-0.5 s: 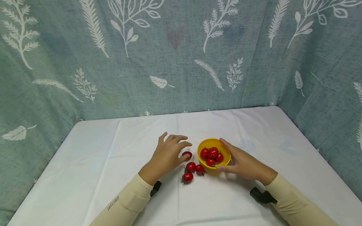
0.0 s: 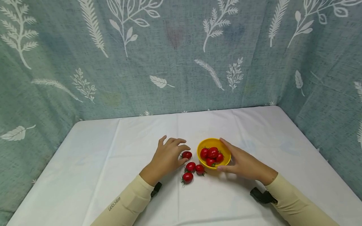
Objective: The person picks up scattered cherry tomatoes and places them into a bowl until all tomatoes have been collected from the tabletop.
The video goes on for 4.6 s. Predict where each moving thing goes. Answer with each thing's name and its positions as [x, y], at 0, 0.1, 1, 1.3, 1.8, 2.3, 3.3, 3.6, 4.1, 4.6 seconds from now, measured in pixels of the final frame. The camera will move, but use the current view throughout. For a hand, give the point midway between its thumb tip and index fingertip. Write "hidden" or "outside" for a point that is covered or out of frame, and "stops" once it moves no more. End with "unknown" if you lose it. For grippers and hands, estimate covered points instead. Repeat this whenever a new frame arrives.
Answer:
red cherry tomato: [187, 155] [187, 155] [186, 157] [186, 157] [188, 153] [191, 148] [202, 151] [206, 153] [205, 153] [206, 156]
left hand: [182, 155] [181, 156] [180, 158] [180, 157] [181, 154] [184, 148] [195, 150] [200, 152] [199, 153] [192, 154]

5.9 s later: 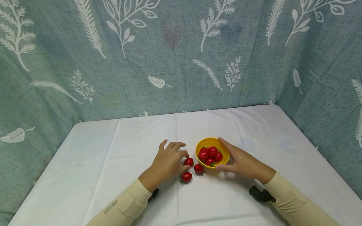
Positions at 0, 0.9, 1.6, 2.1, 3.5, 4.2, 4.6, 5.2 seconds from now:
red cherry tomato: [188, 163] [187, 156] [197, 149] [201, 150] stops
left hand: [182, 162] [180, 156] [190, 148] [195, 150] [184, 161] [182, 171] [182, 174] [181, 177]

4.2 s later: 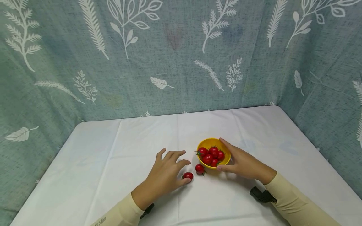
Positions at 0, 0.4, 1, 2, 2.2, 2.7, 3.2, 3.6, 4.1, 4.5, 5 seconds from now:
red cherry tomato: [188, 176] [188, 176] [188, 177] [187, 173] [187, 170] [191, 161] [200, 154] [206, 152] [210, 152] [211, 152] [220, 161]
left hand: [184, 171] [183, 174] [182, 177] [182, 174] [182, 170] [185, 161] [195, 154] [201, 153] [204, 152] [206, 152] [200, 153]

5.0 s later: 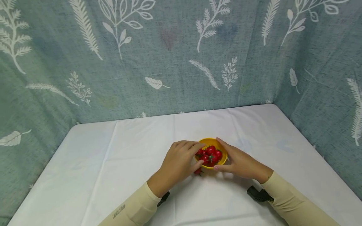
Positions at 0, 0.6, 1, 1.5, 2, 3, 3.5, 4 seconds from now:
red cherry tomato: [198, 171] [198, 171] [198, 171] [196, 169] [194, 167] [186, 152] [190, 149] [195, 155]
left hand: [197, 154] [188, 160] [189, 166] [189, 168] [187, 168] [179, 153] [183, 150] [188, 156]

